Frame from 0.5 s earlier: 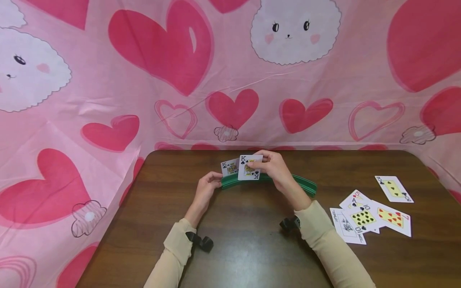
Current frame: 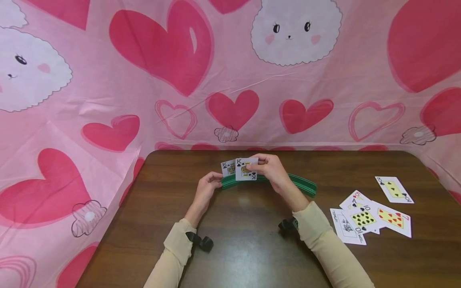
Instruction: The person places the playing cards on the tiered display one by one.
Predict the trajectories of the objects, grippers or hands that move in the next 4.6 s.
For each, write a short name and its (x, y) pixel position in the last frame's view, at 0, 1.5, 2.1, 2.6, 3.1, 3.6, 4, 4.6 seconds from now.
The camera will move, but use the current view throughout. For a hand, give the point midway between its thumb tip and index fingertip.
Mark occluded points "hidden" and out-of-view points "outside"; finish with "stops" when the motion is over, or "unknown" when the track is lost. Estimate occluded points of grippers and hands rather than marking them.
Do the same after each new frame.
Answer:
king of spades card: (246, 169) (239, 173) stops
right hand: (247, 164) (242, 169) stops

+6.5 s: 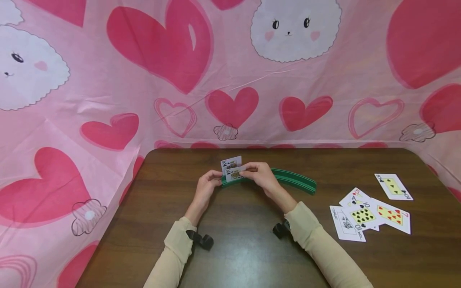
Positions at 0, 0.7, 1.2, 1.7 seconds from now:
right hand: (240, 172) (252, 162) (300, 148) (346, 142)

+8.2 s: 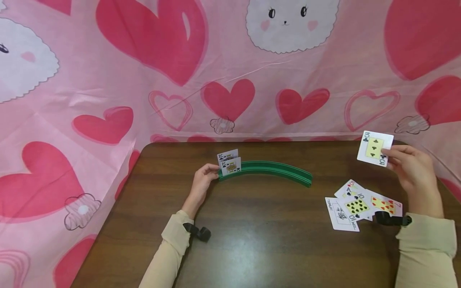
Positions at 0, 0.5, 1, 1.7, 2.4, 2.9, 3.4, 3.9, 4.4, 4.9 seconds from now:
three of clubs card: (375, 149) (370, 143) (363, 134) (340, 125) (318, 123) (284, 131) (268, 141) (258, 148) (253, 151) (252, 151)
right hand: (388, 148) (386, 144) (380, 134) (354, 124) (330, 122) (294, 128) (277, 138) (265, 146) (260, 149) (260, 150)

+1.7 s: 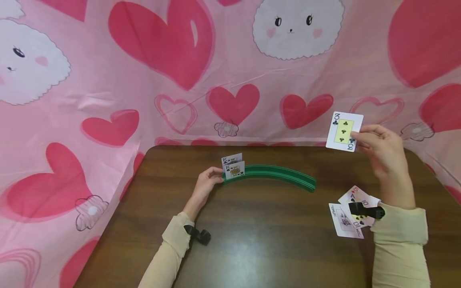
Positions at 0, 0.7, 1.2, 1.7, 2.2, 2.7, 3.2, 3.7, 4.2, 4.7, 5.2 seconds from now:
three of clubs card: (344, 131) (323, 129) (288, 136) (272, 146) (262, 152) (256, 155) (256, 155) (256, 157) stops
right hand: (358, 131) (334, 128) (298, 134) (281, 143) (269, 150) (264, 153) (263, 154) (263, 156) (267, 157) (317, 158) (353, 165)

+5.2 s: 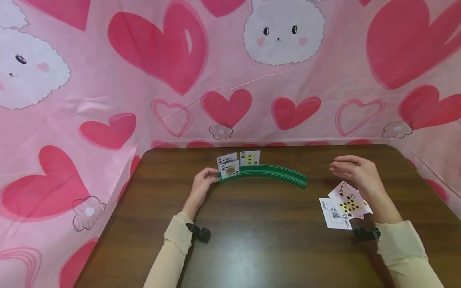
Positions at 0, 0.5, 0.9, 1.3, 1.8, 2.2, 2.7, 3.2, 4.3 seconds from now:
right hand: (339, 162) (357, 166) (366, 169) (372, 173) (370, 179) (361, 186) (361, 193) (354, 198) (358, 194)

